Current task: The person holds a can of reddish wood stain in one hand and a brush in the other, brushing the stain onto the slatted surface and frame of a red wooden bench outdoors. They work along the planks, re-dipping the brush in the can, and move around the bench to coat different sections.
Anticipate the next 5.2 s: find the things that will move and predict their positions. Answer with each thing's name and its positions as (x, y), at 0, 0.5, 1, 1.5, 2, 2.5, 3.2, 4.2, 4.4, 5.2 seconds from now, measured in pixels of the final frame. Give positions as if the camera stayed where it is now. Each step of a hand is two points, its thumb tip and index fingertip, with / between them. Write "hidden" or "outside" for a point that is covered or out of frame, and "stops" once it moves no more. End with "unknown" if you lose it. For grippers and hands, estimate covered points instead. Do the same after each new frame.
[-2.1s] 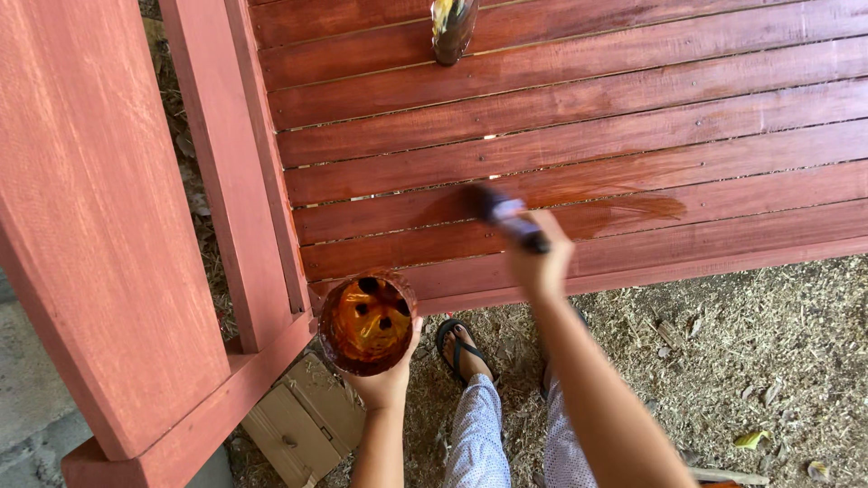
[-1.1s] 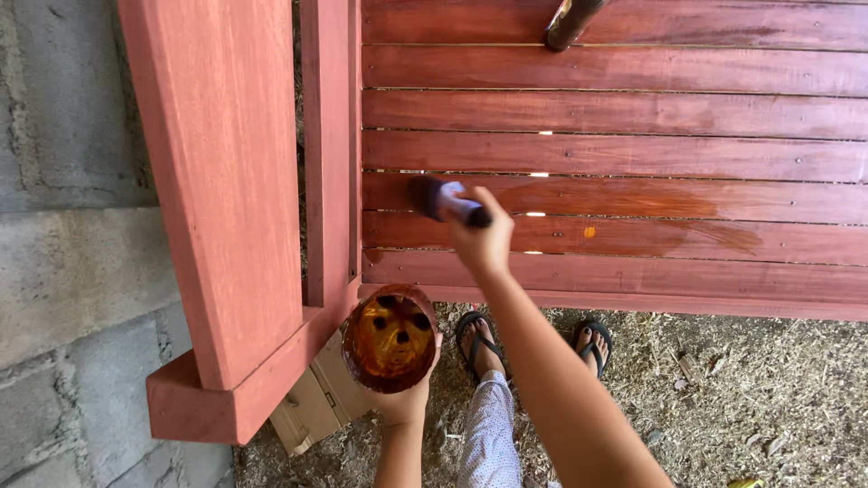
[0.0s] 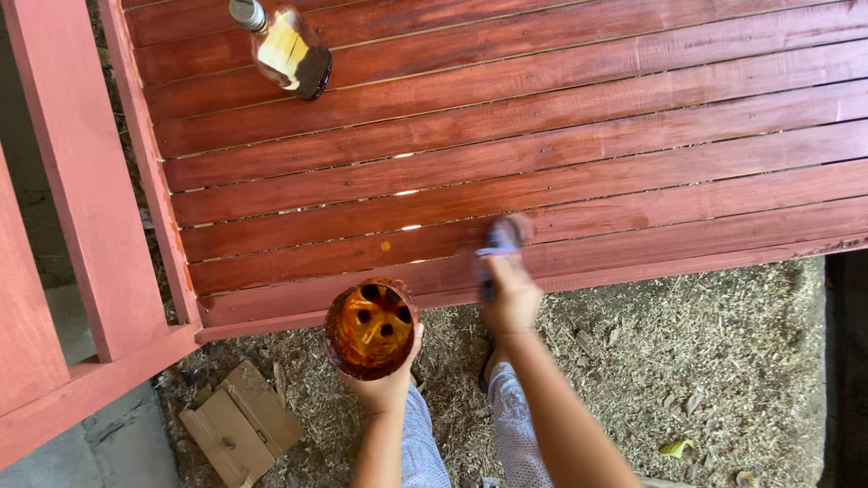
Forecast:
cut plastic stain cup: (370, 328) (380, 317) (485, 288) (503, 273) (515, 255) (498, 240) (453, 221) (403, 204) (387, 211) (363, 230)
cloth-wrapped paintbrush: (499, 248) (554, 243) (581, 299) (596, 264) (795, 207) (658, 219) (501, 244) (433, 283) (533, 242) (497, 239)
left hand: (420, 335)/(361, 318) (428, 323)/(351, 300) (496, 299)/(443, 268) (514, 287)/(466, 254) (525, 276)/(477, 233) (517, 265)/(463, 217) (475, 248)/(414, 196) (435, 224)/(362, 183) (423, 230)/(348, 193) (410, 240)/(329, 226)
right hand: (487, 278)/(484, 257) (555, 257)/(563, 245) (580, 318)/(594, 299) (594, 275)/(598, 260) (792, 207)/(813, 203) (637, 234)/(641, 224) (489, 278)/(485, 257) (432, 296)/(434, 276) (534, 258)/(541, 242) (499, 245)/(505, 234)

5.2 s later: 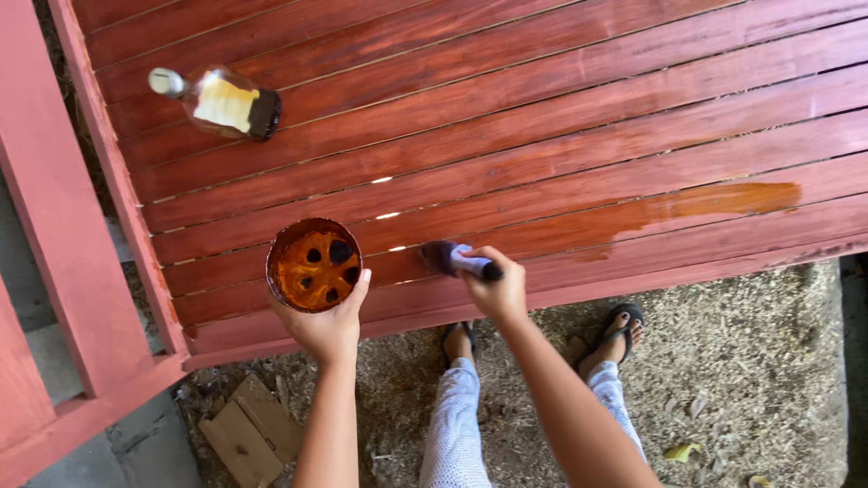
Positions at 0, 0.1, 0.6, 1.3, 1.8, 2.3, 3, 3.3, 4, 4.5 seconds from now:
cut plastic stain cup: (313, 266) (337, 267) (534, 240) (583, 243) (585, 224) (588, 204) (645, 151) (658, 157) (730, 163) (810, 162)
cloth-wrapped paintbrush: (458, 260) (508, 252) (780, 203) (599, 268) (772, 230) (740, 217) (791, 203) (685, 205) outside (741, 264)
left hand: (361, 272)/(281, 264) (383, 272)/(305, 264) (583, 251)/(507, 232) (628, 257)/(560, 236) (630, 240)/(563, 216) (632, 223)/(559, 195) (684, 181)/(616, 127) (691, 188)/(634, 127) (775, 184)/(702, 150) (837, 193)/(792, 136)
right hand: (460, 266)/(466, 255) (510, 257)/(514, 246) (782, 210)/(798, 199) (605, 305)/(595, 289) (781, 260)/(767, 244) (743, 249)/(740, 236) (796, 239)/(790, 218) (684, 242)/(680, 226) outside (743, 278)/(741, 260)

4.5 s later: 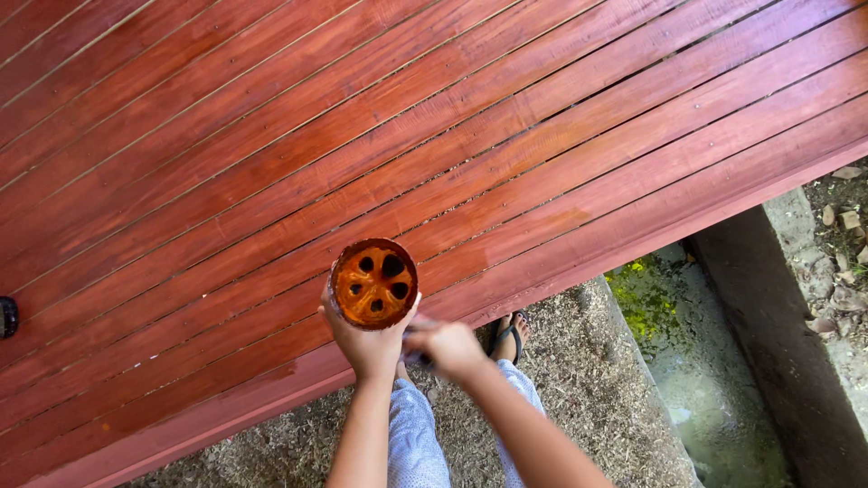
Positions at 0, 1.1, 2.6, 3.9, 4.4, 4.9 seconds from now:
cut plastic stain cup: (373, 285) (492, 270) (400, 224) (570, 165) (596, 150) (652, 109)
cloth-wrapped paintbrush: (414, 348) (537, 264) (607, 206) (827, 120) (678, 178) (622, 220)
left hand: (416, 298)/(342, 274) (501, 291)/(459, 244) (439, 248)/(368, 204) (613, 187)/(550, 150) (638, 173)/(575, 131) (689, 140)/(628, 85)
right hand: (420, 358)/(408, 347) (535, 276)/(535, 252) (587, 237)/(583, 220) (799, 145)/(803, 131) (683, 218)/(676, 205) (639, 242)/(633, 238)

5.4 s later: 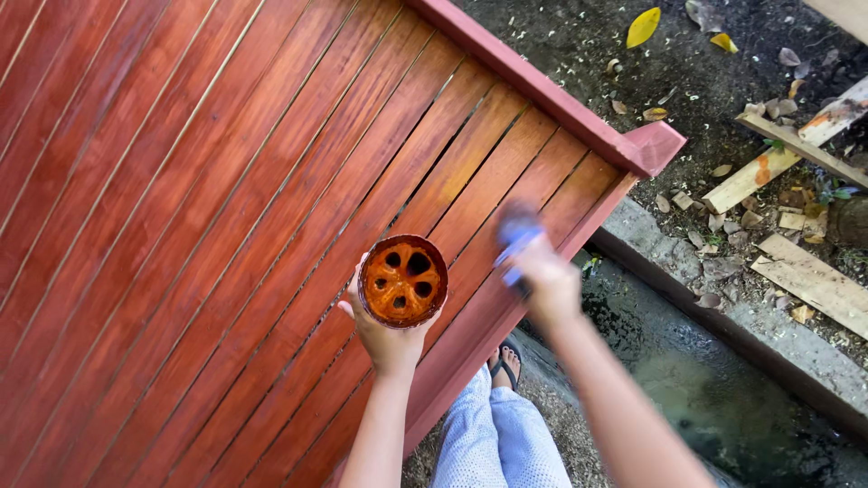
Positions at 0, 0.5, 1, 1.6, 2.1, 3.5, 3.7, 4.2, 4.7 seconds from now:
cut plastic stain cup: (403, 282) (421, 254) (436, 243) (476, 239) (469, 224) (449, 224) (444, 229) (442, 237) (460, 246)
cloth-wrapped paintbrush: (517, 244) (547, 190) (547, 168) (556, 250) (560, 223) (513, 245) (554, 183) (552, 199) (558, 230)
left hand: (442, 297)/(367, 263) (449, 281)/(385, 224) (460, 272)/(404, 210) (483, 267)/(448, 205) (471, 257)/(438, 199) (465, 258)/(413, 200) (461, 262)/(407, 205) (467, 267)/(404, 215) (481, 279)/(422, 221)
right hand: (523, 273)/(512, 261) (539, 215)/(532, 200) (538, 198)/(532, 184) (551, 270)/(556, 250) (546, 237)/(549, 221) (516, 281)/(506, 264) (541, 217)/(537, 204) (542, 227)/(539, 219) (546, 256)/(543, 241)

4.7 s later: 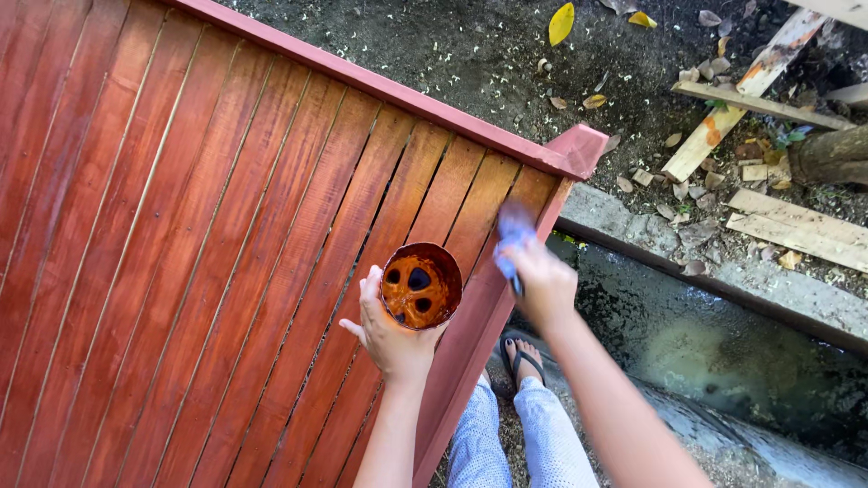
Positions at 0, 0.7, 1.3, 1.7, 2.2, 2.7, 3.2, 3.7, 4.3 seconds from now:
cut plastic stain cup: (419, 286) (420, 282) (396, 285) (430, 269) (454, 271) (399, 281) (393, 292) (440, 283) (431, 287)
cloth-wrapped paintbrush: (513, 247) (519, 199) (520, 192) (521, 257) (474, 284) (484, 292) (498, 274) (526, 217) (513, 219)
left hand: (448, 313)/(375, 271) (445, 310)/(377, 262) (427, 313)/(356, 265) (449, 298)/(389, 246) (446, 288)/(421, 241) (419, 307)/(355, 268) (422, 315)/(348, 284) (463, 310)/(394, 266) (463, 313)/(387, 273)
right hand: (508, 274)/(500, 261) (511, 220)/(514, 200) (514, 209)/(508, 198) (513, 275)/(519, 254) (466, 292)/(471, 272) (487, 315)/(481, 302) (503, 297)/(495, 290) (520, 237)/(516, 230) (507, 218)/(518, 209)

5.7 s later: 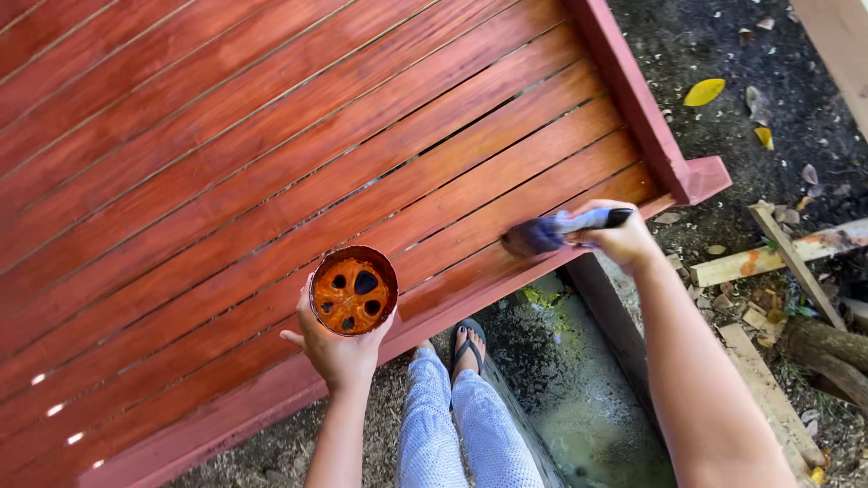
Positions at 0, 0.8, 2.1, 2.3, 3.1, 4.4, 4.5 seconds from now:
cut plastic stain cup: (353, 290) (354, 315) (253, 394) (200, 448) (243, 439) (247, 428) (251, 428)
cloth-wrapped paintbrush: (563, 230) (625, 196) (429, 294) (294, 379) (329, 337) (499, 257) (540, 237)
left hand: (391, 305)/(313, 280) (393, 329)/(312, 305) (298, 385)/(220, 407) (251, 425)/(170, 469) (285, 422)/(210, 462) (293, 414)/(212, 442) (295, 414)/(215, 441)
right hand: (561, 240)/(557, 223) (623, 201)/(620, 186) (442, 297)/(433, 284) (312, 373)/(294, 370) (338, 342)/(331, 329) (502, 265)/(498, 258) (526, 241)/(526, 237)

